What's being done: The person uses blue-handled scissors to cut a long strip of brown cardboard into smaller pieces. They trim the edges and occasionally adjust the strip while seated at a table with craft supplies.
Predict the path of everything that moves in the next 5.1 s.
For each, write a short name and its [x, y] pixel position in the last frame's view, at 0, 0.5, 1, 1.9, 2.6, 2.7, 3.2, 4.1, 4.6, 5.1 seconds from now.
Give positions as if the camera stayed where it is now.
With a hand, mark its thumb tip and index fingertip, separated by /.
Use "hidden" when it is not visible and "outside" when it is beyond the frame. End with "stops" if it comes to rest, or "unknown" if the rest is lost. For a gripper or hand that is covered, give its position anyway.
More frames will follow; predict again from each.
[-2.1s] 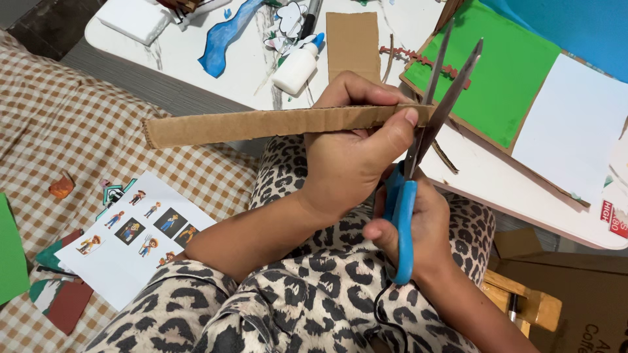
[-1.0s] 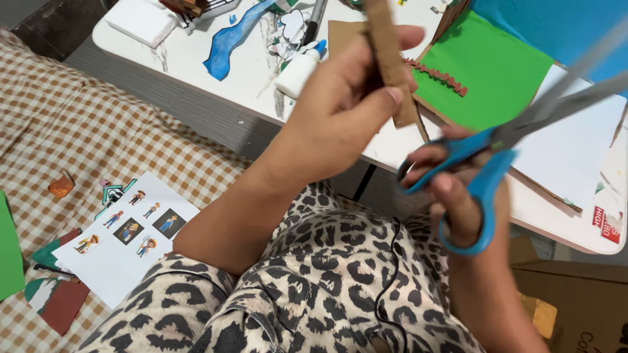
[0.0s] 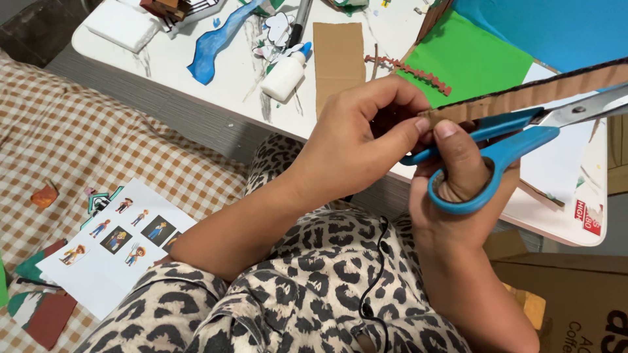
blue-handled scissors: [567, 113] [564, 120] [565, 123] [556, 116] [422, 193] [410, 170] [399, 146] [402, 148] [399, 153] [397, 153]
long brown cardboard strip: [530, 95] [533, 102] [533, 86] [531, 79] [519, 47] [513, 66] [484, 86] [481, 82] [454, 93] [435, 82]
left hand: [426, 124]/[428, 117] [419, 136]/[416, 123] [419, 140]/[418, 125] [411, 141]/[414, 122] [406, 73]/[400, 85] [408, 81]/[403, 92] [393, 108]/[382, 113] [399, 108]/[391, 119] [398, 113]/[385, 121] [396, 114]/[385, 122]
right hand: [449, 130]/[465, 124] [442, 134]/[463, 119] [437, 138]/[460, 145] [449, 119]/[466, 109] [398, 267]/[393, 194] [386, 259]/[385, 178] [376, 244]/[363, 173] [377, 236]/[372, 178] [370, 248]/[370, 177] [367, 239]/[370, 182]

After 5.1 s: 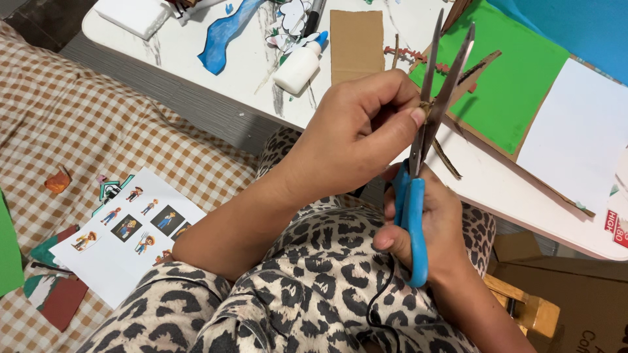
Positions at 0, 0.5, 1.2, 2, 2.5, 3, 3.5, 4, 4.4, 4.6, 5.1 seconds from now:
blue-handled scissors: [417, 155] [401, 164] [397, 182] [526, 159] [561, 143] [526, 128] [441, 105] [475, 127] [507, 114] [516, 111] [507, 118]
long brown cardboard strip: [465, 82] [427, 90] [439, 115] [403, 57] [401, 57] [378, 44] [379, 30] [370, 52] [379, 56] [373, 60] [417, 75]
left hand: [421, 115]/[408, 123] [387, 13]/[408, 8] [443, 125]/[443, 134] [414, 109]/[415, 24] [425, 135]/[421, 55] [420, 134]/[410, 77] [412, 120]/[412, 73] [409, 113]/[396, 64] [407, 124]/[397, 76] [416, 128]/[410, 92] [429, 135]/[441, 126]
right hand: [382, 243]/[386, 183] [377, 251]/[383, 190] [379, 268]/[400, 204] [430, 197]/[460, 157] [440, 155]/[499, 122] [435, 150]/[480, 126] [417, 131]/[444, 104] [424, 139]/[460, 114] [430, 136]/[464, 118] [433, 141]/[461, 119] [433, 143]/[464, 119]

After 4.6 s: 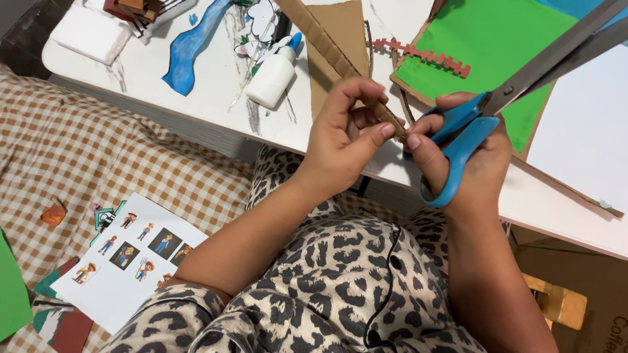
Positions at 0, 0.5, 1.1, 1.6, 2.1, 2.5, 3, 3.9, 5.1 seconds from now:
blue-handled scissors: [502, 96] [493, 104] [498, 99] [511, 105] [507, 119] [495, 120] [523, 103] [450, 172] [453, 165]
long brown cardboard strip: [336, 59] [384, 70] [409, 67] [414, 58] [416, 58] [418, 57] [403, 76] [366, 40] [386, 62]
left hand: [392, 127]/[380, 89] [403, 137]/[413, 126] [400, 139]/[414, 135] [413, 159]/[421, 150] [400, 155]/[410, 142] [399, 158]/[410, 146] [399, 132]/[392, 107] [394, 128]/[387, 82] [403, 140]/[397, 98]
right hand: [413, 138]/[443, 110] [414, 141]/[446, 110] [416, 145]/[440, 106] [423, 147]/[448, 107] [419, 151]/[447, 117] [412, 153]/[441, 112] [423, 143]/[453, 101] [409, 219]/[479, 168] [402, 211]/[487, 145]

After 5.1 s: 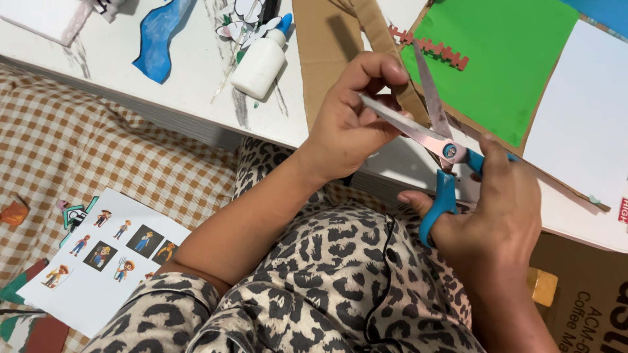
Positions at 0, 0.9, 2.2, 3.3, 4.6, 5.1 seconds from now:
blue-handled scissors: [449, 151] [457, 144] [492, 122] [494, 83] [482, 99] [500, 88]
long brown cardboard strip: [385, 47] [388, 42] [390, 40] [430, 47] [426, 27] [442, 20]
left hand: [401, 126]/[396, 84] [406, 117]/[394, 94] [406, 104]/[401, 91] [410, 124]/[428, 110] [409, 127]/[423, 113] [417, 132]/[425, 119]
right hand: [399, 196]/[483, 131] [409, 222]/[516, 126] [440, 163]/[503, 126] [427, 126]/[457, 90] [421, 126]/[454, 92] [427, 123]/[457, 93]

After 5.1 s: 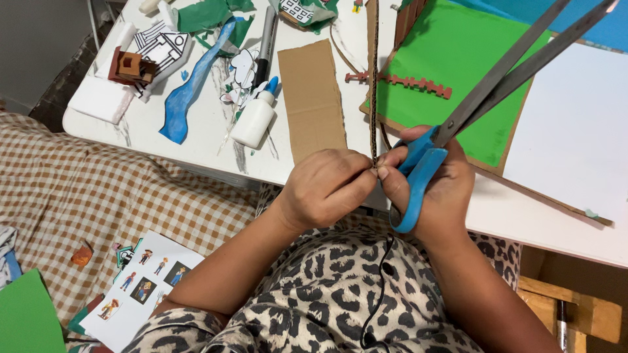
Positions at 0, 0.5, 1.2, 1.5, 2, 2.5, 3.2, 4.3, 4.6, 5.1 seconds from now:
blue-handled scissors: [447, 129] [505, 102] [422, 160] [419, 176] [421, 169] [417, 166] [411, 160] [453, 123] [437, 83] [453, 77]
long brown cardboard strip: [373, 78] [358, 94] [330, 80] [321, 75] [331, 74] [337, 78] [338, 86] [323, 77] [334, 82] [340, 79]
left hand: [366, 185]/[368, 173] [372, 151]/[383, 149] [371, 149]/[363, 161] [367, 143]/[360, 155] [370, 144]/[364, 146] [367, 151]/[362, 153] [369, 154]/[361, 155] [367, 132]/[362, 144] [376, 142]/[376, 151] [380, 147]/[379, 158]
right hand: [382, 170]/[409, 137] [409, 155]/[435, 120] [390, 213]/[444, 148] [398, 226]/[452, 162] [395, 212]/[455, 149] [391, 201]/[453, 141] [387, 207]/[445, 133] [407, 171]/[440, 117] [390, 154]/[411, 110] [405, 151]/[416, 114]

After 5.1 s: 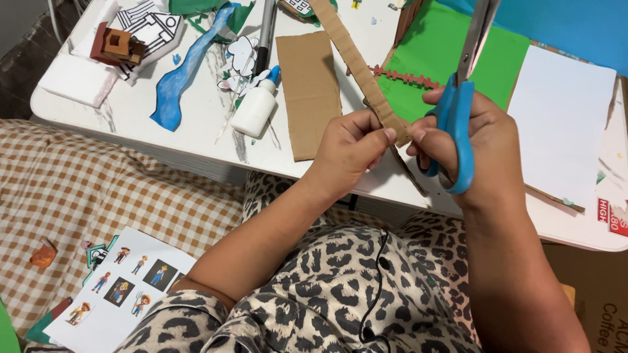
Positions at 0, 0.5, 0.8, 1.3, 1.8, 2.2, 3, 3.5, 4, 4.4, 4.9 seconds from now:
blue-handled scissors: [464, 67] [458, 72] [455, 74] [452, 89] [439, 87] [437, 93] [447, 81] [454, 76] [455, 81] [435, 94] [444, 92]
long brown cardboard strip: [357, 65] [351, 64] [339, 68] [344, 65] [355, 66] [355, 70] [373, 67] [382, 68] [373, 66] [377, 64] [378, 63]
left hand: [389, 132]/[386, 143] [387, 131]/[386, 139] [377, 126]/[391, 106] [381, 120]/[389, 102] [388, 124]/[398, 107] [389, 123]/[395, 112] [396, 135]/[403, 107] [405, 150]/[404, 104] [398, 143]/[398, 106] [390, 138]/[390, 102] [394, 138]/[392, 106]
right hand: [418, 132]/[426, 100] [412, 138]/[426, 102] [412, 140]/[418, 110] [408, 140]/[429, 107] [407, 146]/[422, 109] [407, 147]/[422, 108] [411, 143]/[424, 109] [416, 140]/[428, 108] [413, 138]/[431, 106] [404, 139]/[431, 106] [409, 142]/[429, 108]

